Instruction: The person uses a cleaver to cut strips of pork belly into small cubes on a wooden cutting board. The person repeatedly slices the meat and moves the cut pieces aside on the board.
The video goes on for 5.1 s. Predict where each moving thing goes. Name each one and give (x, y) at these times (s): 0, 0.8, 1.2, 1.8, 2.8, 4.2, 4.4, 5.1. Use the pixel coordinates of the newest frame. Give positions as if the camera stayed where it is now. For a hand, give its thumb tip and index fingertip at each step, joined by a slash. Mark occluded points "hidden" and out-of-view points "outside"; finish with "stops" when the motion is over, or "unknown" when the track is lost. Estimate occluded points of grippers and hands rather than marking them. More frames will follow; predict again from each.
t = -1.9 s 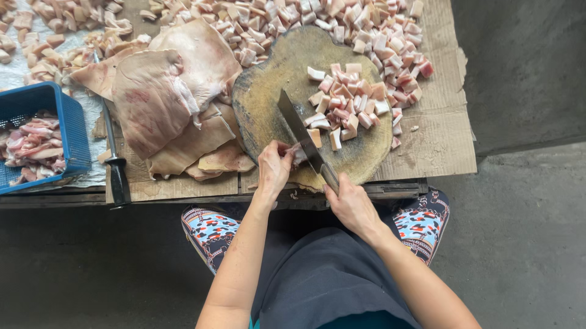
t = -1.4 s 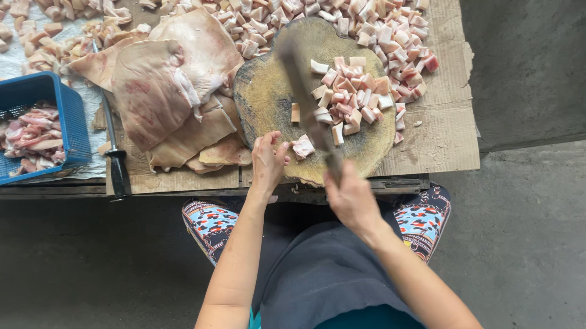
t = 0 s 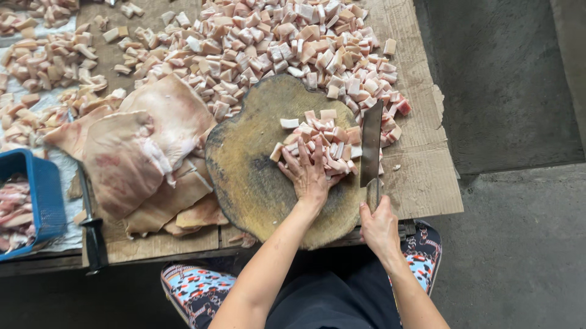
steel cleaver: (372, 151) (345, 97) (343, 169) (343, 148) (346, 160) (348, 157) (346, 160) (331, 148)
handful of pork cubes: (320, 143) (272, 18) hidden hidden hidden hidden hidden hidden
tan pork cube: (259, 190) (259, 190) (275, 152) hidden hidden hidden hidden hidden
rectangular pork belly piece: (122, 163) (122, 163) (122, 163) (122, 163) (122, 163) (247, 163) (295, 175) (292, 182)
left hand: (345, 177)/(317, 138) (277, 34)/outside (284, 175)/(281, 161) (193, 118)/(189, 104) (208, 132)/(209, 125) (229, 163)/(224, 145) (268, 179)/(261, 172) (271, 209)/(269, 212)
right hand: (361, 201)/(371, 203) (349, 167)/(358, 159) (353, 224)/(365, 214) (350, 197)/(363, 190) (358, 209)/(368, 205) (355, 209)/(366, 208) (353, 209)/(367, 204) (343, 210)/(352, 205)

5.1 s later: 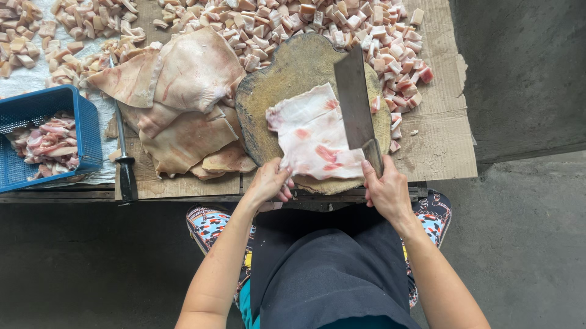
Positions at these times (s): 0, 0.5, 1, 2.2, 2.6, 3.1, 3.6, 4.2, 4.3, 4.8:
steel cleaver: (355, 105) (285, 108) (285, 94) (297, 130) (293, 133) (310, 82) (306, 146) (313, 146) (313, 145) (313, 93)
rectangular pork belly piece: (315, 133) (316, 135) (317, 137) (325, 134) (323, 133) (302, 134) (327, 129) stops
ragged pork strip: hidden hidden hidden hidden hidden (271, 168) (265, 154) (279, 124) (276, 122) (261, 125)
left hand: (290, 167)/(288, 171) (271, 118)/(265, 111) (258, 117)/(249, 108) (274, 149)/(279, 136) (268, 157)/(272, 146) (257, 166)/(255, 155) (246, 135)/(249, 123) (293, 144)/(278, 136) (277, 138)/(275, 137) (262, 126)/(255, 117)
right hand: (362, 165)/(369, 164) (303, 154)/(315, 154) (304, 145)/(315, 136) (322, 176)/(332, 170) (314, 183)/(325, 171) (337, 169)/(346, 165) (331, 196)/(342, 189) (335, 195)/(344, 186) (336, 193)/(343, 188) (329, 140)/(336, 119)

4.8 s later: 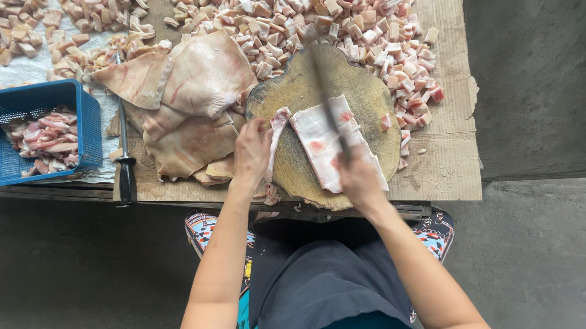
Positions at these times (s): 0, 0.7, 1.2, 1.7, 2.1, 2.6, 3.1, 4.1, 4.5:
steel cleaver: (328, 105) (308, 69) (332, 136) (325, 139) (346, 98) (326, 152) (450, 36) (357, 60) (340, 126)
rectangular pork belly piece: (335, 143) (345, 139) (347, 131) (349, 141) (334, 133) (350, 129) (350, 129) (352, 128) (361, 124)
white pork strip with red spot: hidden hidden hidden hidden (313, 170) (300, 178) (278, 129) (266, 107) (266, 107)
left hand: (270, 133)/(264, 123) (308, 122)/(305, 117) (298, 138)/(304, 127) (296, 158)/(312, 147) (288, 190)/(299, 175) (280, 180)/(294, 163) (264, 93)/(255, 70) (316, 113)/(316, 103) (320, 131)/(324, 126)
right hand: (340, 154)/(349, 133) (318, 117)/(329, 120) (344, 187)/(354, 184) (333, 176)/(347, 167) (360, 175)/(368, 173) (339, 209)/(352, 203) (409, 120)/(418, 119) (370, 125)/(374, 124) (352, 176)/(364, 172)

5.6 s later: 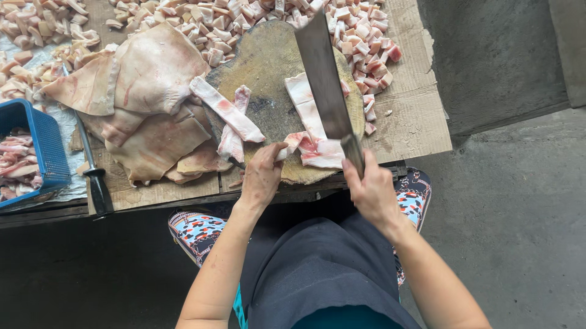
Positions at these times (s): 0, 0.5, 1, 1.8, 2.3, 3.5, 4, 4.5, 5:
steel cleaver: (327, 87) (332, 93) (313, 127) (313, 128) (312, 129) (278, 118) (295, 127) (298, 124) (300, 123)
ragged pork strip: (234, 126) (234, 126) (234, 126) (234, 126) (234, 126) (234, 126) (234, 126) (252, 128) (254, 125)
white pork strip with red end: (295, 144) (296, 148) (294, 160) (237, 95) (245, 102) (233, 114) (237, 117) stops
left hand: (281, 160)/(284, 145) (284, 167)/(288, 151) (281, 179)/(284, 161) (264, 123)/(221, 92) (256, 129)/(228, 102) (237, 138)/(225, 126) (231, 131)/(225, 123) (258, 152)/(240, 136) (265, 159)/(254, 133)
right hand: (346, 163)/(355, 156) (358, 178)/(366, 168) (332, 178)/(343, 171) (330, 178)/(342, 167) (329, 179)/(341, 166) (305, 167)/(317, 156) (316, 176)/(329, 170) (320, 173)/(333, 165) (319, 172)/(333, 165)

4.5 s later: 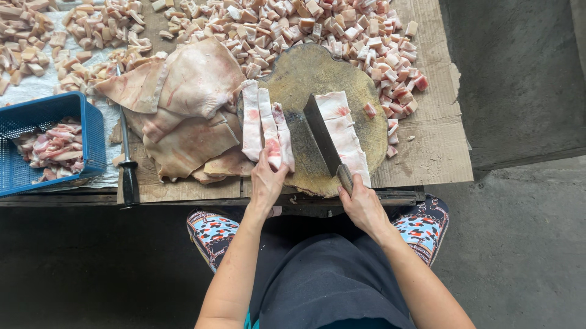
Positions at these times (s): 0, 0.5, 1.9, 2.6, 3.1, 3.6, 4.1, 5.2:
steel cleaver: (324, 139) (326, 139) (327, 138) (328, 128) (343, 108) (329, 80) (351, 104) (348, 101)
rectangular pork belly piece: (344, 138) (344, 138) (344, 138) (344, 138) (344, 138) (339, 146) (342, 124) (349, 150)
ragged pork strip: (284, 137) (286, 135) (297, 134) (292, 143) (291, 123) stops
left hand: (284, 162)/(269, 145) (289, 169)/(282, 143) (299, 144)/(300, 129) (283, 154)/(291, 153) (305, 119)/(306, 112) (325, 120)/(318, 110) (307, 106)/(314, 97) (312, 161)/(323, 146)
right hand: (340, 188)/(353, 181) (340, 187)/(354, 182) (341, 186)/(355, 181) (345, 176)/(354, 174) (349, 151)/(363, 147) (337, 122)/(349, 123) (364, 160)/(374, 155) (354, 146)/(362, 149)

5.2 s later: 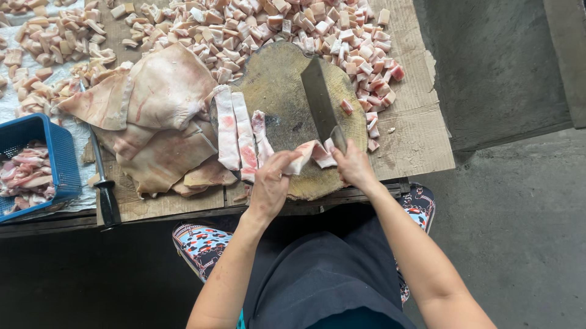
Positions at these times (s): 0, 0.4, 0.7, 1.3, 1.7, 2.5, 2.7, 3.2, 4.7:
steel cleaver: (320, 103) (367, 81) (321, 136) (343, 118) (312, 147) (359, 136) (361, 134) (363, 134) (356, 133)
rectangular pork belly piece: (325, 155) (320, 121) (319, 119) (319, 119) (288, 137) (295, 123) (313, 119) (298, 158) (312, 164)
ragged pork strip: (262, 140) (262, 140) (262, 140) (262, 140) (262, 140) (262, 140) (262, 140) (262, 140) (277, 169)
long white pork strip: (303, 156) (305, 152) (303, 161) (234, 125) (243, 127) stops
left hand: (288, 171)/(297, 155) (290, 159)/(297, 140) (283, 164)/(290, 143) (278, 146)/(273, 125) (271, 156)/(265, 132) (308, 138)/(297, 124) (320, 116)/(319, 103) (280, 164)/(264, 160) (271, 155)/(280, 145)
right hand: (331, 149)/(341, 150) (364, 171)/(375, 168) (339, 188)/(351, 183) (352, 170)/(361, 168) (334, 197)/(341, 195) (368, 184)/(381, 176) (368, 180)/(381, 170) (371, 182)/(382, 182) (366, 180)/(381, 173)

